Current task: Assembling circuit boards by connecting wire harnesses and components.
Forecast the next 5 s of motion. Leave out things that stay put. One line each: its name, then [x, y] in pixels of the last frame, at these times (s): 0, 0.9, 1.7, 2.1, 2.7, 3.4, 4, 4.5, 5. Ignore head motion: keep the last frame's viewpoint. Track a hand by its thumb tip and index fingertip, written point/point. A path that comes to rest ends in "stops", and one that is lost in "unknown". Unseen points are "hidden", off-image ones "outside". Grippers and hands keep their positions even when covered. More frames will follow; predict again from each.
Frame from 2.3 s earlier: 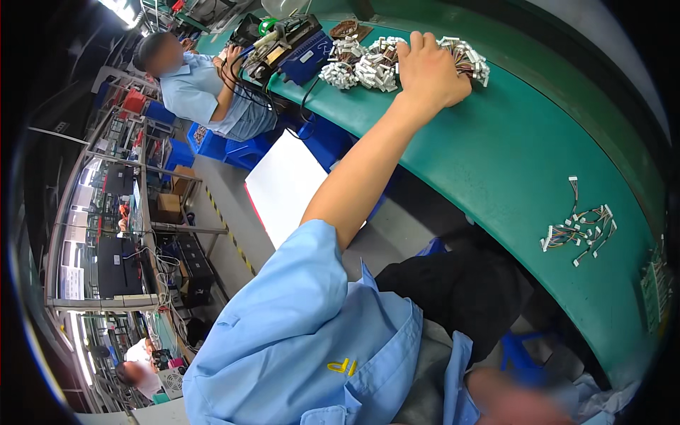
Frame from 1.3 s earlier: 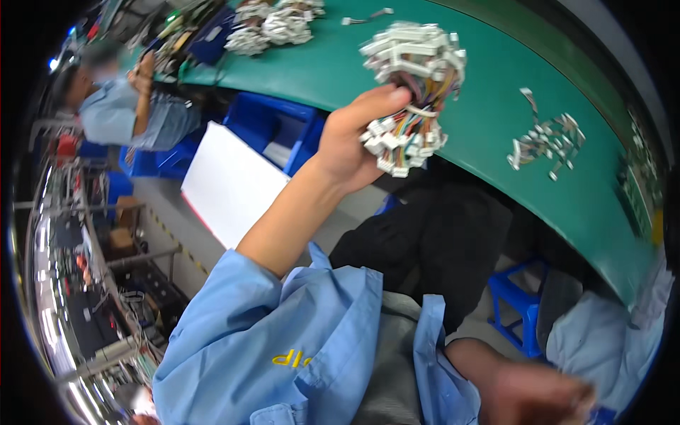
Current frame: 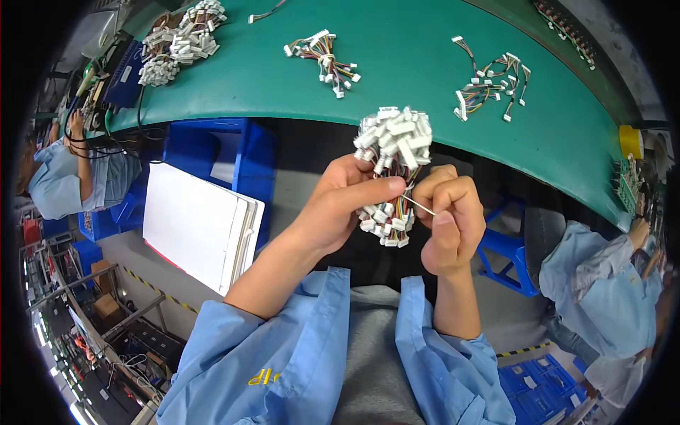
large bundle of wire harnesses: [393, 172] [345, 137] [322, 130] [337, 146] [321, 93] [364, 125] [417, 164] [391, 141] [374, 134]
white rubber band: [418, 204] [365, 219] [387, 177] [416, 148] [342, 176] [401, 228] [471, 237] [438, 240] hidden
left hand: [388, 184]/[404, 162] [367, 151]/[352, 123] [308, 124]/[347, 109] [338, 153]/[361, 130] [316, 106]/[329, 75] [372, 120]/[381, 92] [411, 196]/[429, 117] [413, 167]/[412, 119] [403, 142]/[402, 112]
right hand: [413, 214]/[423, 211] [367, 245]/[362, 253] [394, 206]/[399, 210] [412, 180]/[411, 178] [355, 217]/[340, 218] [397, 295]/[394, 283] [490, 274]/[479, 263] [437, 289]/[435, 277] [396, 240]/[391, 235]

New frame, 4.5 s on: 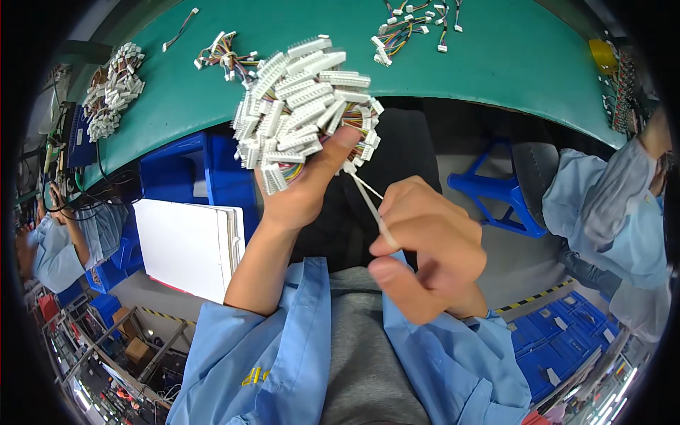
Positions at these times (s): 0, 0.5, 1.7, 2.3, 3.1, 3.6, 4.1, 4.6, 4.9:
large bundle of wire harnesses: [306, 115] [289, 114] [332, 161] [300, 160] [290, 91] [208, 91] [225, 86] [301, 39] [308, 35]
white rubber band: [372, 207] hidden [399, 192] [359, 203] [322, 213] [315, 170] [364, 185] hidden hidden
left hand: [337, 135]/[324, 85] [320, 112]/[315, 82] [351, 191]/[366, 142] [303, 203]/[336, 142] [301, 70]/[311, 57] [219, 68]/[241, 44] [226, 65]/[252, 47] [331, 53]/[332, 40] [346, 45]/[345, 36]
right hand: [383, 264]/[380, 251] [336, 217]/[325, 214] [416, 203]/[416, 197] [394, 221]/[394, 227] [342, 241]/[332, 242] [360, 204]/[353, 203] [375, 200]/[375, 201] [484, 38]/[490, 43] [473, 38]/[479, 45]

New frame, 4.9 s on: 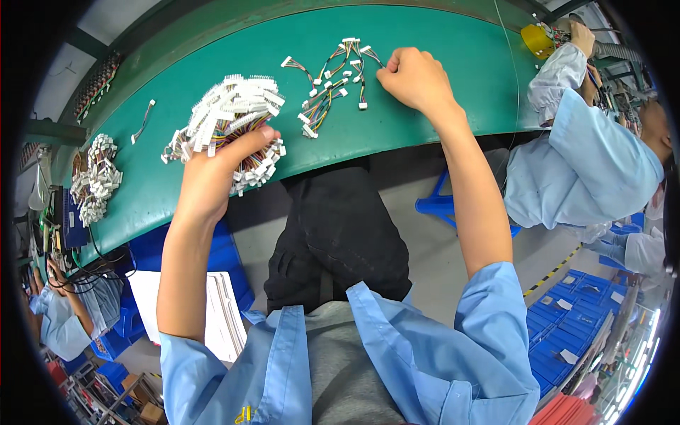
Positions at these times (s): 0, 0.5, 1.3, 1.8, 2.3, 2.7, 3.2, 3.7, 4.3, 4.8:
large bundle of wire harnesses: [234, 132] [239, 132] [231, 157] [218, 164] [220, 165] [220, 166] [218, 170] [216, 173] stops
bunch of loose wire harnesses: [334, 83] [330, 87] [332, 84] [338, 60] [351, 27] [293, 54] [288, 54] [331, 37] [322, 20] [322, 81]
left hand: [263, 134]/[264, 123] [264, 138]/[269, 122] [254, 164]/[259, 143] [238, 172]/[244, 152] stops
right hand: [386, 77]/[395, 81] [381, 106]/[393, 113] [338, 65]/[365, 82] [331, 52]/[350, 59] [341, 8]/[349, 5] [312, 48]/[325, 47] [312, 53]/[315, 53] [350, 31]/[350, 24] [344, 27]/[342, 23] [354, 66]/[347, 64]

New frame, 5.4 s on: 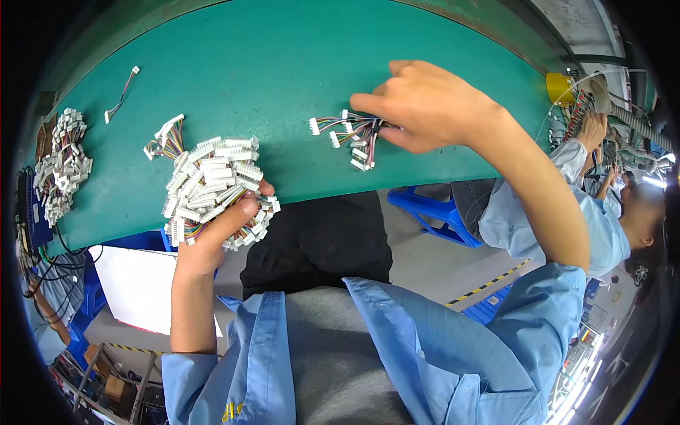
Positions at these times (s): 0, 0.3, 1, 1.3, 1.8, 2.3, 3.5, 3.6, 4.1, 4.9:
large bundle of wire harnesses: [218, 192] [235, 186] [413, 77] [419, 59] [426, 55] [406, 49] [433, 60] stops
small tied bundle of wire harnesses: [167, 140] [167, 140] [167, 140] [167, 140] [167, 140] [167, 140] [167, 140] [167, 140] [167, 140] [163, 127]
bunch of loose wire harnesses: [356, 133] [360, 141] [433, 55] hidden hidden hidden hidden hidden hidden hidden
left hand: [247, 208]/[246, 182] [268, 197]/[270, 174] [432, 71]/[429, 69] [436, 48]/[430, 47] [428, 50]/[426, 46] [407, 76]/[408, 64] [408, 161]/[412, 142] [388, 174]/[399, 153] [176, 164]/[173, 139] [161, 155]/[154, 121]
right hand: [390, 118]/[387, 111] [398, 131]/[398, 121] [451, 57]/[459, 57] [450, 32]/[455, 49] [449, 27]/[440, 51] [426, 64]/[434, 67] unknown

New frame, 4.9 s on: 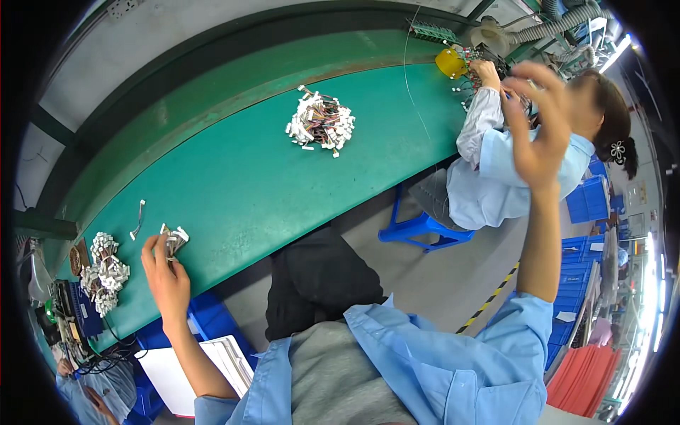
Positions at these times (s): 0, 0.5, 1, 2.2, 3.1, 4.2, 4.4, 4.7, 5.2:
small tied bundle of wire harnesses: [172, 240] [158, 248] [139, 221] [142, 230] stops
single wire harness with white plugs: [139, 219] [139, 219] hidden [236, 212] [346, 160] [374, 140] [374, 137] [375, 130] [380, 122]
long green circuit board panel: [433, 33] [433, 33] [433, 33] [433, 33] hidden [316, 33] [275, 35] [215, 51] [190, 182]
left hand: [177, 259]/[165, 238] [161, 257]/[156, 247] [142, 231]/[138, 221] [220, 216]/[219, 208] [305, 145]/[307, 120] [286, 20]/[279, 26] [252, 12]/[249, 17] [189, 27]/[187, 28] [127, 184]/[121, 177]
right hand: [506, 100]/[502, 82] [327, 162]/[320, 143] [333, 141]/[326, 135] [268, 208]/[255, 188] [354, 164]/[350, 158] [369, 147]/[369, 144] [369, 146]/[369, 143] [370, 140]/[369, 139] [378, 134]/[379, 122]

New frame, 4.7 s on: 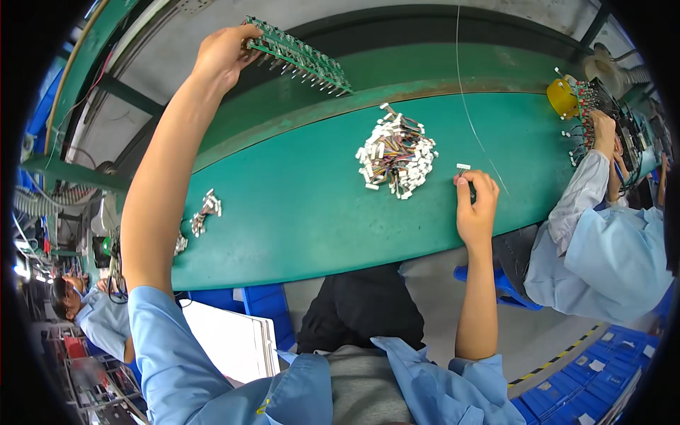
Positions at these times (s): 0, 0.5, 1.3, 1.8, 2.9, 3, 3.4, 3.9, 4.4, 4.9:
single wire harness with white plugs: [465, 172] [473, 164] [384, 207] [395, 207] [225, 228] [227, 228] [228, 232] [238, 261] [237, 247] [246, 256]
long green circuit board panel: [297, 55] [261, 186] [301, 226] [298, 237] stops
left hand: [253, 33]/[253, 34] [190, 179]/[189, 169] [210, 261]/[223, 244] [340, 336]/[341, 332] [347, 338]/[352, 338] [346, 338]/[351, 338] [347, 338]/[352, 339] [350, 341]/[356, 340] [338, 343]/[343, 349] [347, 340]/[352, 338]
right hand: [458, 184]/[457, 182] [469, 178]/[473, 163] [382, 220]/[380, 215] [381, 219]/[381, 223] [232, 240]/[224, 234] [234, 240]/[225, 232] [235, 242]/[222, 237] [246, 247]/[230, 250] [244, 249]/[232, 251] [248, 252]/[237, 251]

